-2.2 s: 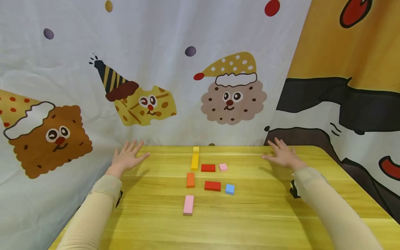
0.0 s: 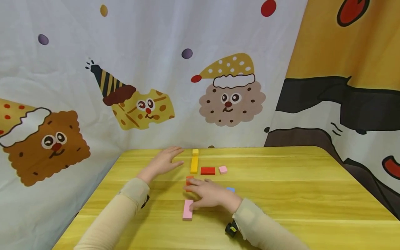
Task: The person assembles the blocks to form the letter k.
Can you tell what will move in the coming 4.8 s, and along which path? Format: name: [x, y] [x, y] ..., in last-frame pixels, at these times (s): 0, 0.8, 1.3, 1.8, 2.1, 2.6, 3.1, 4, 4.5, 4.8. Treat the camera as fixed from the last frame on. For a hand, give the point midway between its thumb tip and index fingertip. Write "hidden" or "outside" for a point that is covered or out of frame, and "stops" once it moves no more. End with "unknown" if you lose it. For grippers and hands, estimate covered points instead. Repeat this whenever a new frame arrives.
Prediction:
left hand: [185, 156] [194, 156] [196, 156] unknown
right hand: [187, 198] [188, 201] [188, 206] stops

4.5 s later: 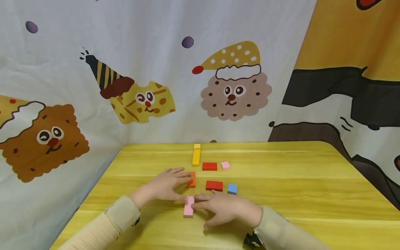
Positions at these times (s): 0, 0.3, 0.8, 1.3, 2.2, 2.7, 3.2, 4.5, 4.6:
long pink block: [189, 206] [188, 206] [190, 203] [191, 197] stops
left hand: [192, 190] [192, 192] [193, 192] [194, 189] [195, 187] [194, 188] [195, 179] [197, 170] [197, 170]
right hand: [197, 219] [197, 219] [198, 217] [198, 211] [198, 205] stops

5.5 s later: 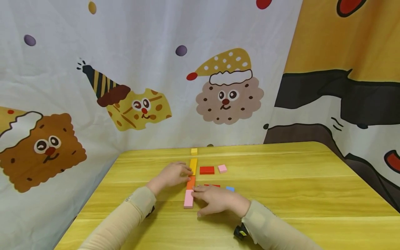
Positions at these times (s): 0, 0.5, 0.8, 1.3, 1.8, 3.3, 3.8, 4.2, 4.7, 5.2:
left hand: [193, 178] [193, 179] [192, 181] [192, 183] [192, 183] [192, 187] [192, 187] unknown
right hand: [195, 205] [195, 205] [195, 205] [194, 205] [194, 205] [195, 204] [195, 205] [196, 205] [195, 203] [202, 171]

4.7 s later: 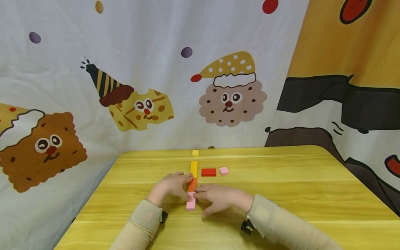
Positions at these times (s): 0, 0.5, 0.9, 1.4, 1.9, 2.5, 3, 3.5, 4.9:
right hand: [198, 205] [205, 173] [206, 162] [205, 156] [203, 155] [200, 156] [199, 158] [200, 161] [199, 164]

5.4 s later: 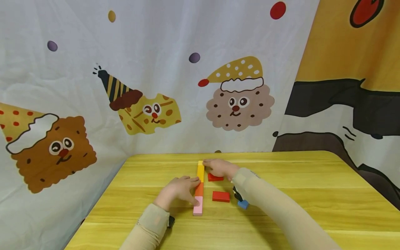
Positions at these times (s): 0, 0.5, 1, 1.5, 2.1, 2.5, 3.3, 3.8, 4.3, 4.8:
right hand: [205, 168] [205, 166] [211, 174] [217, 189] [220, 196] [221, 198] [223, 197] [221, 197] [219, 196] [216, 195]

